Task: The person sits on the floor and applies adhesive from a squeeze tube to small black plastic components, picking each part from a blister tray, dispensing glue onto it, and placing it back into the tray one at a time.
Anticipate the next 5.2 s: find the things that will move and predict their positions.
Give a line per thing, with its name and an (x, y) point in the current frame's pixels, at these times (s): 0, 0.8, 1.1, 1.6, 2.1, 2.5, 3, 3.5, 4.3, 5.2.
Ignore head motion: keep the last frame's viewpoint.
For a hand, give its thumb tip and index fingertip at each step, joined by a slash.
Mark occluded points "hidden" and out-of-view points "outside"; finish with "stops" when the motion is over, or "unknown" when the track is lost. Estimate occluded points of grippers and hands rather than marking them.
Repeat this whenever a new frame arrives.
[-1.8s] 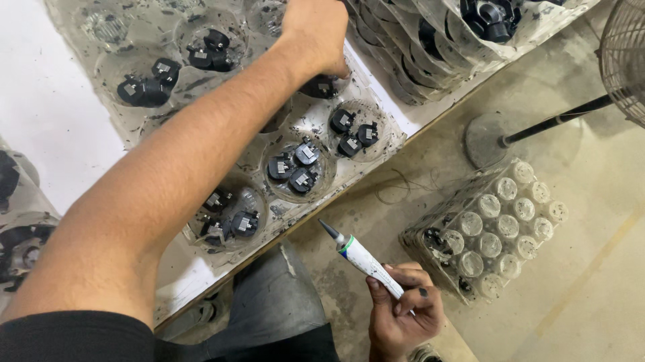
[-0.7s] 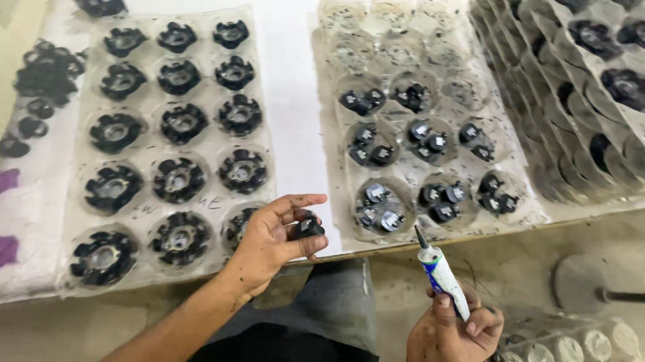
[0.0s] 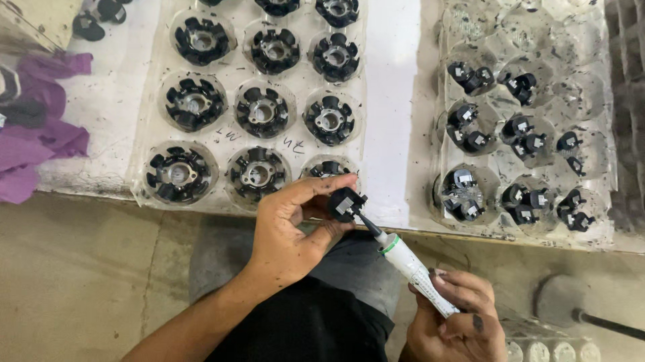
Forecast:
white adhesive squeeze tube: (408, 263) (400, 265) (401, 264) (420, 261) (411, 261) (411, 261) (525, 312) (522, 328) (507, 309) (506, 280)
small black plastic component: (345, 204) (344, 204) (346, 204) (358, 213) (359, 219) (358, 220) (498, 160) (538, 159) (589, 157) (589, 157)
small black plastic component: (460, 71) (460, 71) (460, 71) (460, 71) (460, 71) (460, 71) (460, 71) (460, 71) hidden (461, 96)
left hand: (342, 222)/(347, 183) (348, 225)/(353, 182) (348, 225)/(353, 183) (358, 230)/(365, 199) (353, 231)/(362, 208) (351, 226)/(365, 210) (491, 178)/(508, 148) (576, 169)/(575, 143) (502, 65)/(490, 58) (452, 116)/(466, 80)
right hand: (414, 275)/(451, 309) (416, 280)/(445, 319) (419, 278)/(443, 323) (433, 269)/(449, 320) (424, 267)/(446, 318) (424, 270)/(451, 316) (529, 329)/outside (525, 346)/outside (510, 325)/outside (495, 296)/(518, 329)

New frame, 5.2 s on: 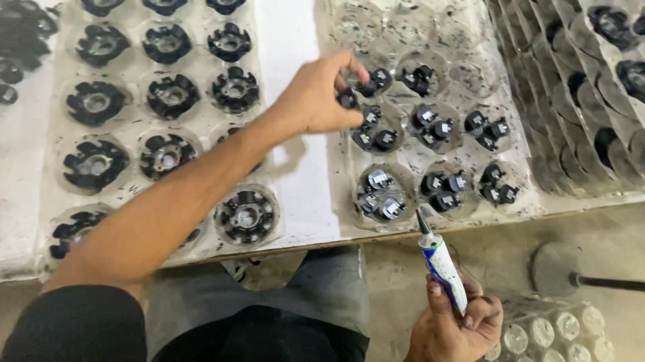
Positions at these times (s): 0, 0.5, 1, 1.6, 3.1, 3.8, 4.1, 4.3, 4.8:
white adhesive squeeze tube: (442, 266) (355, 264) (321, 264) (323, 266) (326, 265) (416, 273) (422, 273) stops
small black plastic component: (348, 99) (262, 213) (239, 213) (236, 218) (255, 233) (356, 61) hidden hidden hidden
small black plastic component: (367, 87) (367, 87) (367, 87) (367, 87) (367, 87) (367, 87) (367, 87) (367, 87) (337, 120)
left hand: (350, 119)/(355, 83) (278, 236)/(271, 194) (255, 235)/(247, 192) (254, 239)/(246, 197) (256, 240)/(274, 219) (356, 79)/(355, 51) (350, 61)/(353, 57) (347, 62)/(350, 61) (382, 90)/(359, 78)
right hand: (435, 286)/(463, 315) (366, 274)/(398, 300) (339, 268)/(359, 309) (344, 275)/(362, 313) (339, 266)/(364, 310) (420, 283)/(443, 327) (427, 288)/(452, 324) (427, 284)/(451, 322) (432, 283)/(453, 323)

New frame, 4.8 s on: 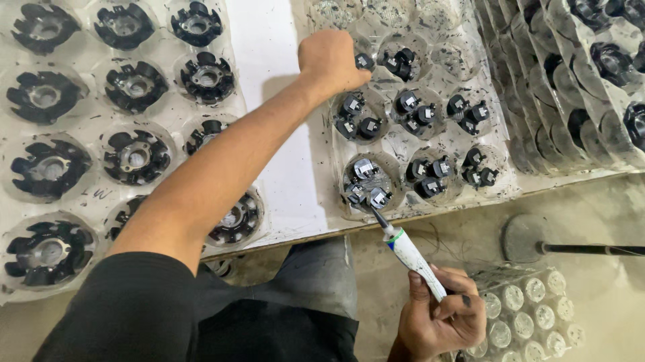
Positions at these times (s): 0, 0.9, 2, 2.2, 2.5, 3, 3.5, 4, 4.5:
white adhesive squeeze tube: (411, 255) (330, 251) (316, 261) (316, 261) (321, 262) (320, 254) (318, 253) (396, 254) (399, 259)
small black plastic component: (319, 107) (243, 205) (242, 215) (243, 212) (251, 216) (258, 227) (252, 227) (316, 82) hidden
left hand: (364, 75)/(340, 62) (252, 227)/(240, 186) (251, 237)/(241, 195) (253, 236)/(243, 193) (262, 238)/(253, 197) (257, 245)/(263, 214) (240, 237)/(256, 212) (327, 99)/(319, 66) (351, 82)/(325, 59)
right hand: (420, 270)/(441, 305) (341, 260)/(375, 294) (338, 267)/(364, 312) (336, 267)/(362, 312) (337, 263)/(357, 304) (339, 261)/(361, 300) (339, 266)/(366, 302) (400, 264)/(427, 306) (403, 271)/(425, 316)

